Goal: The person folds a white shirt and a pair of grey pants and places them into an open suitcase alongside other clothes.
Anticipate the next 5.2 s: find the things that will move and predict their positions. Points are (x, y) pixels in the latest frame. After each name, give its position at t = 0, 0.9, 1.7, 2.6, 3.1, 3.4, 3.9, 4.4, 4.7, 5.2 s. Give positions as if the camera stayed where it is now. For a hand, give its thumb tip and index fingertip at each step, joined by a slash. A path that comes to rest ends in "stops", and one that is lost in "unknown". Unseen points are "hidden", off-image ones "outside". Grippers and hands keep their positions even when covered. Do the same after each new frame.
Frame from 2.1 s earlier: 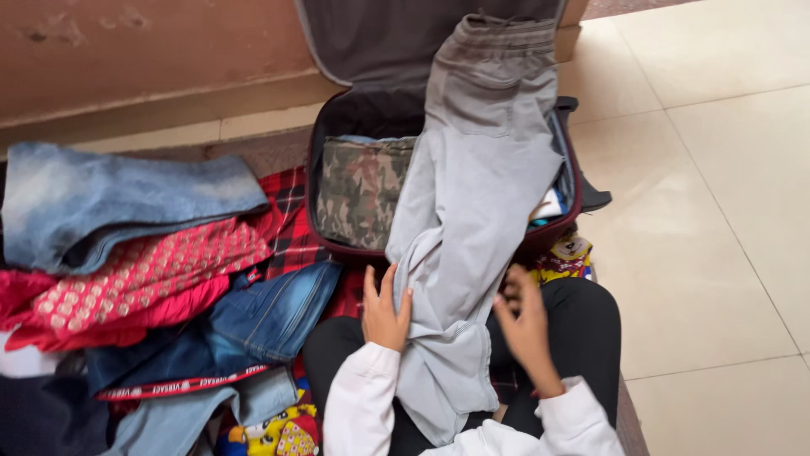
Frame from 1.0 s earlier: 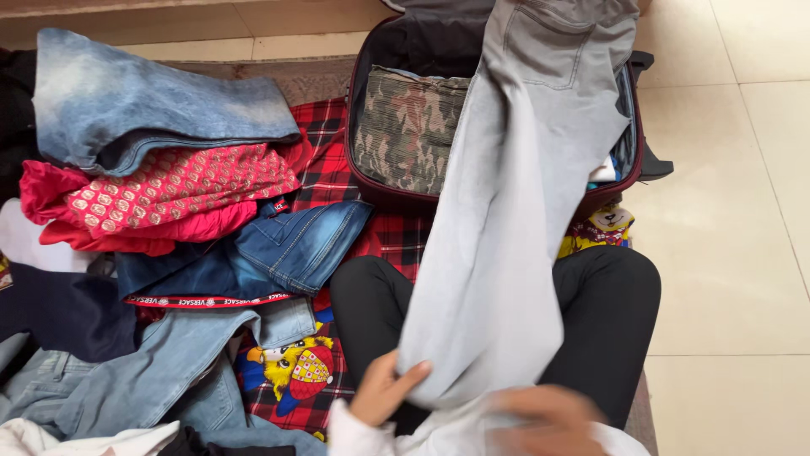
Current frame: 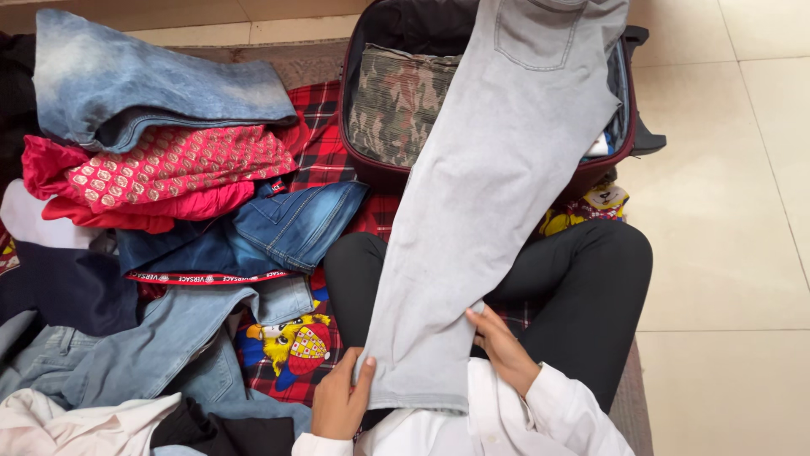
grey pants: (494, 184) (479, 206) (478, 194) (501, 164) (501, 163) (504, 163) (500, 156) (516, 122) (535, 84) (541, 81)
left hand: (370, 358)/(366, 355) (353, 353)/(346, 355) (354, 345)/(366, 311) (422, 239)/(420, 226) (413, 222)/(391, 196) (406, 230)/(388, 189) (382, 255)/(381, 187) (427, 224)/(430, 209) (455, 129)/(437, 144) (451, 140)/(434, 108)
right hand: (469, 313)/(462, 303) (452, 387)/(456, 361) (472, 345)/(443, 329) (493, 289)/(493, 272) (459, 312)/(504, 256) (487, 309)/(477, 271) (500, 288)/(492, 275) (540, 237)/(522, 228) (536, 201)/(542, 173) (535, 196)/(561, 182)

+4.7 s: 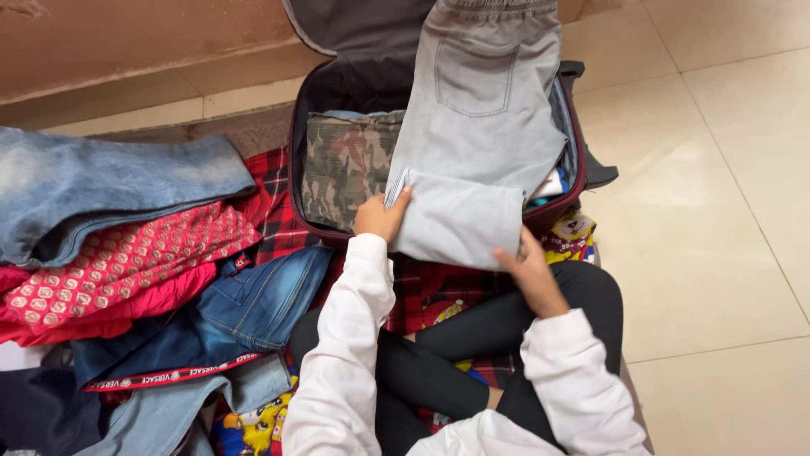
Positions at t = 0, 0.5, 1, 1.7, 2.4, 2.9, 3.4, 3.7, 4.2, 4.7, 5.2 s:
grey pants: (478, 137) (484, 134) (480, 133) (483, 96) (484, 100) (486, 92) (489, 51) (487, 162) (487, 188) (488, 150) (475, 113)
left hand: (410, 188)/(397, 200) (406, 200)/(385, 171) (379, 246)/(386, 218) (418, 161)/(389, 157) (396, 164)/(386, 156) (414, 186)/(407, 140) (425, 99)/(416, 80) (416, 222)/(414, 210) (402, 273)/(414, 232) (429, 199)/(425, 179) (436, 153)/(406, 146)
right hand: (496, 251)/(501, 219) (497, 243)/(522, 225) (508, 276)/(501, 240) (505, 165)/(543, 131) (533, 196)/(541, 150) (485, 195)/(490, 163) (534, 101)/(527, 82) (555, 225)/(535, 203) (565, 285)/(540, 255) (575, 188)/(588, 130) (477, 150)/(483, 121)

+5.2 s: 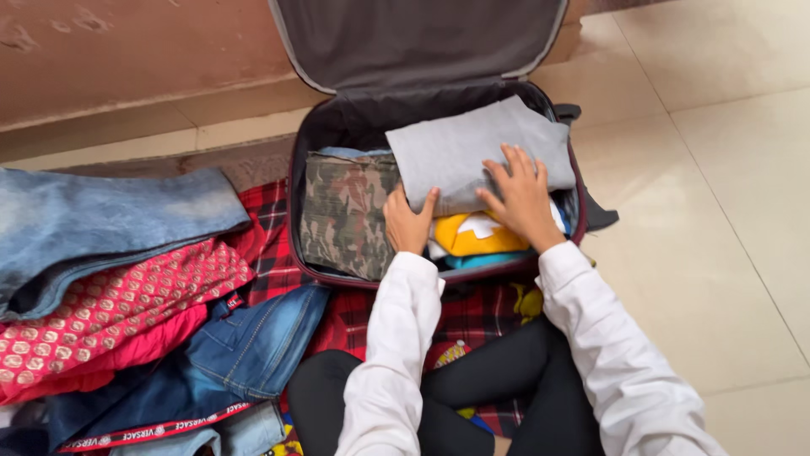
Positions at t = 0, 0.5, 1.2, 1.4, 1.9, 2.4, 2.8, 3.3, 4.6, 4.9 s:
grey pants: (478, 155) (477, 154) (462, 128) (437, 144) (377, 212) (371, 208) (364, 200) (370, 188) (364, 197) (367, 195)
left hand: (438, 195)/(406, 185) (440, 183)/(414, 191) (445, 211)/(413, 181) (388, 180)/(378, 162) (343, 196)/(319, 192) (333, 200)/(320, 199) (349, 186)/(309, 157) (352, 157)/(323, 139) (359, 177)/(356, 156) (360, 177)/(355, 155)
right hand: (481, 194)/(488, 164) (460, 225)/(485, 166) (513, 149)/(524, 113) (487, 149)/(498, 120) (420, 196)/(439, 182) (416, 194)/(420, 180) (377, 188)/(382, 148) (364, 180)/(383, 142) (371, 213)/(382, 173) (397, 277)/(408, 231)

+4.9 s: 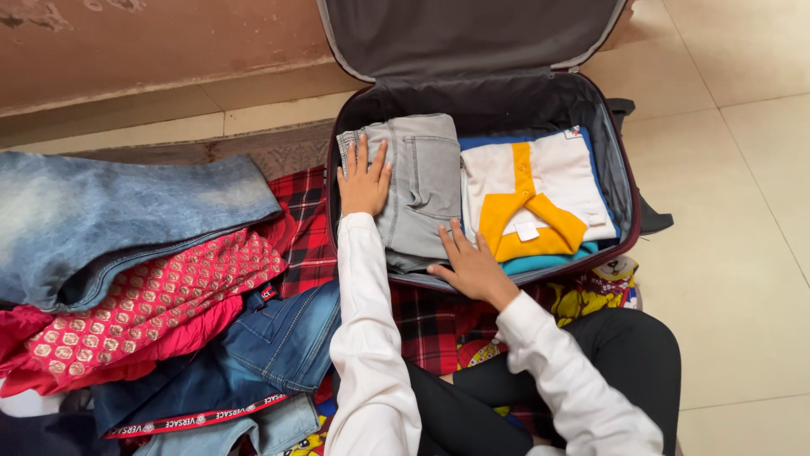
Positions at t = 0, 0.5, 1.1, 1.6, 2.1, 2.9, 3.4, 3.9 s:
left hand: (390, 168)/(385, 144) (426, 226)/(408, 196) (424, 246)/(409, 220) (426, 273)/(409, 243) (240, 381)/(235, 384) (172, 401)/(140, 425) outside outside
right hand: (429, 273)/(441, 227) (441, 228)/(455, 227) (449, 273)/(449, 257) (459, 305)/(463, 268) (459, 310)/(466, 273) (466, 289)/(476, 264) (466, 301)/(474, 270) (463, 307)/(471, 276)

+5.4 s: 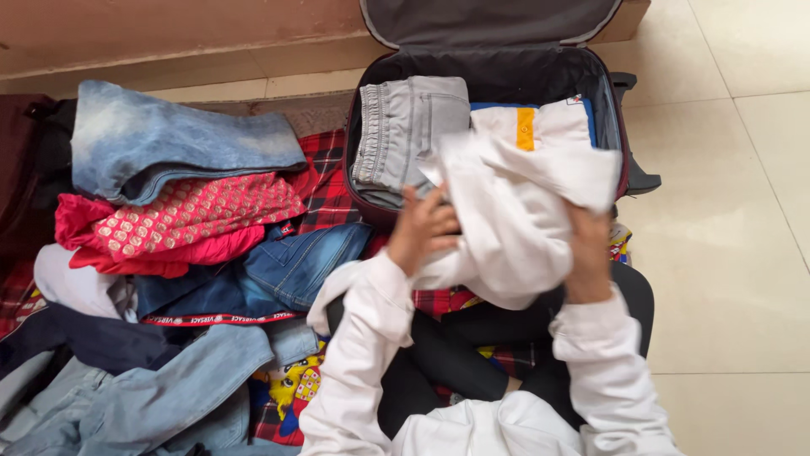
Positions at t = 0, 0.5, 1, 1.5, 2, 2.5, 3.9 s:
white polo shirt: (513, 215) (562, 220) (532, 241) (486, 202) (496, 91) (493, 151) (489, 192)
left hand: (407, 186)/(447, 185) (402, 152)/(422, 158) (434, 201)/(416, 185) (289, 125)/(295, 123) (272, 32)/(275, 34) (455, 177)/(435, 143) (405, 241)/(407, 227)
right hand: (532, 199)/(545, 163) (677, 213)/(680, 187) (620, 244)/(634, 229) (681, 257)/(699, 218) (773, 22)/(762, 13) (547, 173)/(559, 141) (579, 232)/(540, 218)

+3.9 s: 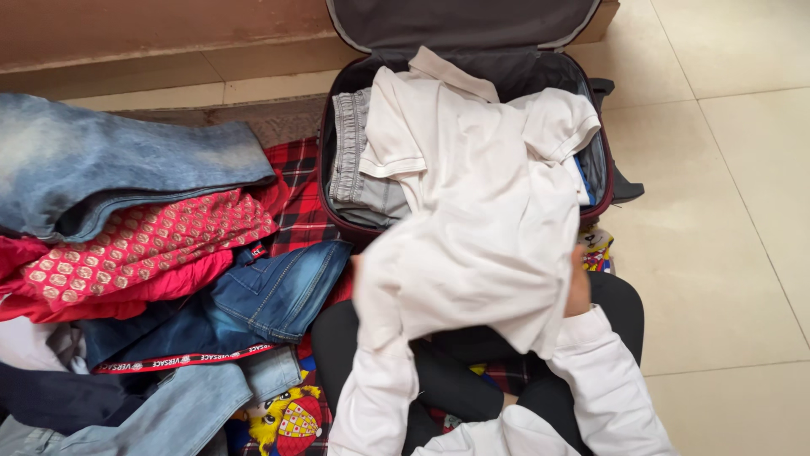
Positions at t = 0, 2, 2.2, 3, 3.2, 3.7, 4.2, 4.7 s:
white polo shirt: (475, 209) (488, 236) (487, 244) (481, 225) (474, 222) (460, 202) (459, 198) (449, 193)
right hand: (566, 246)/(524, 229) (622, 311)/(633, 279) (627, 332)/(633, 295) (530, 181)/(531, 159) (522, 166)/(527, 161) (521, 164)/(526, 165) stops

